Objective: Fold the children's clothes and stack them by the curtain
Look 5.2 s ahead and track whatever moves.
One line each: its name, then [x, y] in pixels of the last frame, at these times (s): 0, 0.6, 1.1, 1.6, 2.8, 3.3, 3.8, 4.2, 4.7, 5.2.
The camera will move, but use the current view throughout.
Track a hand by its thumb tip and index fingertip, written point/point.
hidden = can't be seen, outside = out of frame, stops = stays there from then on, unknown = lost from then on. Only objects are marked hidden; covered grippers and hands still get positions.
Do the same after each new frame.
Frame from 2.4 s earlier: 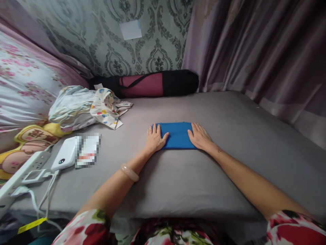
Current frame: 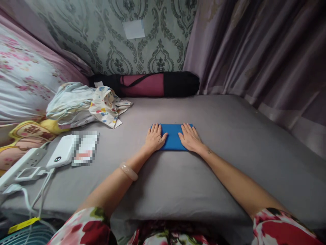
folded blue garment: [173, 137] [173, 137] [173, 137] [173, 135] [179, 135] [180, 122] [173, 127] [173, 128] stops
left hand: [167, 133]/[160, 125] [162, 134]/[158, 127] [161, 135]/[157, 127] [159, 127]/[158, 124] [171, 125]/[166, 123] [162, 113]/[162, 110] [151, 137]/[162, 134] [155, 137]/[158, 138] [170, 129]/[167, 122] [169, 130]/[168, 124]
right hand: [180, 133]/[182, 125] [183, 133]/[188, 126] [163, 144]/[164, 133] [177, 125]/[174, 123] [188, 127]/[183, 121] [197, 116]/[194, 114] [195, 134]/[185, 134] [187, 134]/[186, 136] [172, 130]/[170, 122] [173, 130]/[170, 124]

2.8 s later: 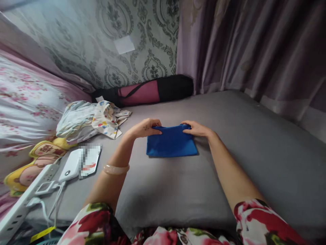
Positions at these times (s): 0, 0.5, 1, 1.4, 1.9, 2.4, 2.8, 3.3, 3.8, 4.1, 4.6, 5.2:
folded blue garment: [172, 142] [169, 130] [167, 133] stops
left hand: [162, 133]/[159, 131] [152, 123]/[153, 119] [148, 145]/[159, 141] [151, 144]/[155, 145] [166, 135]/[164, 128] [165, 135]/[165, 129] [168, 131]/[167, 125] [163, 131]/[159, 125] [156, 132]/[153, 127] [156, 133]/[152, 128] [152, 131]/[151, 126] [145, 131]/[147, 125]
right hand: [183, 131]/[179, 125] [187, 121]/[185, 119] [191, 137]/[181, 139] [182, 139]/[182, 141] [168, 135]/[166, 127] [169, 135]/[167, 129] [170, 133]/[168, 126] [174, 129]/[175, 121] [175, 128]/[178, 122] [174, 130]/[177, 124] [165, 131]/[169, 125] [155, 132]/[159, 124]

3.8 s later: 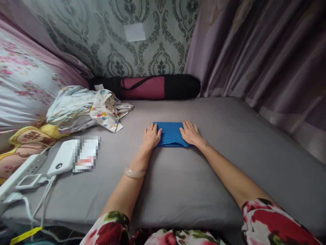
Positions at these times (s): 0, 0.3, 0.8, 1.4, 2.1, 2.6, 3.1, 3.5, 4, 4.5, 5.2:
folded blue garment: [171, 134] [171, 134] [171, 134] [171, 134] [171, 134] [171, 134] [171, 134] [172, 134] [171, 135] [187, 133] [266, 144]
left hand: [162, 129]/[157, 124] [161, 130]/[156, 125] [156, 128]/[155, 123] [148, 127]/[151, 121] [144, 127]/[147, 122] [147, 126]/[149, 122] [154, 129]/[150, 133] [156, 130]/[152, 134] [156, 129]/[151, 126] [177, 122]/[175, 118] [244, 138]/[245, 130]
right hand: [180, 128]/[183, 122] [179, 129]/[182, 123] [170, 130]/[173, 123] [160, 129]/[163, 122] [149, 130]/[152, 123] [156, 129]/[157, 123] [197, 129]/[196, 133] [190, 133]/[190, 135] [188, 129]/[191, 132] [200, 131]/[203, 133] [288, 146]/[281, 140]

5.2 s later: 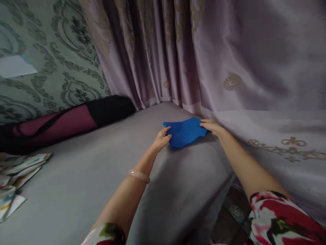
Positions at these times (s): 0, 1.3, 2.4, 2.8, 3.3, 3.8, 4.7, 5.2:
white child's shirt with colorful letters: [15, 180] [15, 180] [15, 180] [15, 180] [15, 180] [15, 180] outside outside
left hand: [171, 135]/[171, 127] [189, 140]/[184, 133] [169, 149]/[165, 140] [114, 161]/[112, 154] [91, 166]/[88, 160] [90, 166]/[88, 161] [8, 185]/[7, 185] outside
right hand: [199, 126]/[195, 123] [193, 122]/[195, 118] [180, 127]/[181, 123] [173, 133]/[171, 127] unknown

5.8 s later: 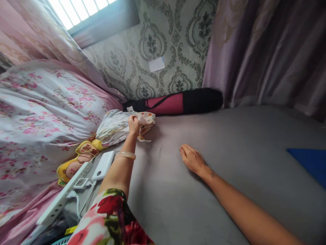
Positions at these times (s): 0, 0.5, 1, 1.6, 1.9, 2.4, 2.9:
white child's shirt with colorful letters: [143, 123] [162, 129] [170, 136] [177, 152] [178, 151] [188, 148] [196, 150]
left hand: [137, 117]/[139, 117] [162, 115]/[162, 116] [162, 116]/[161, 115] [163, 131]/[163, 129] [161, 134]/[162, 129] [169, 140]/[170, 131] [175, 141]/[175, 141]
right hand: [181, 149]/[179, 150] [186, 143]/[185, 137] [198, 134]/[195, 134] [186, 163]/[186, 158] [191, 150]/[190, 152] [208, 134]/[202, 134] [206, 141]/[207, 141]

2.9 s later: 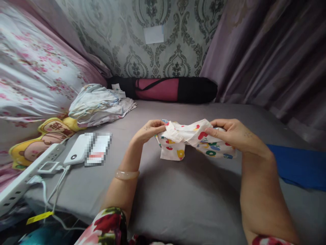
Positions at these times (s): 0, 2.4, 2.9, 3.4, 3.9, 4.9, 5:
white child's shirt with colorful letters: [190, 139] [204, 101] [200, 144] [199, 170] [190, 169] [187, 154] [186, 153]
left hand: [168, 127]/[168, 128] [164, 48]/[165, 51] unknown
right hand: [204, 130]/[203, 131] [257, 28]/[242, 44] unknown

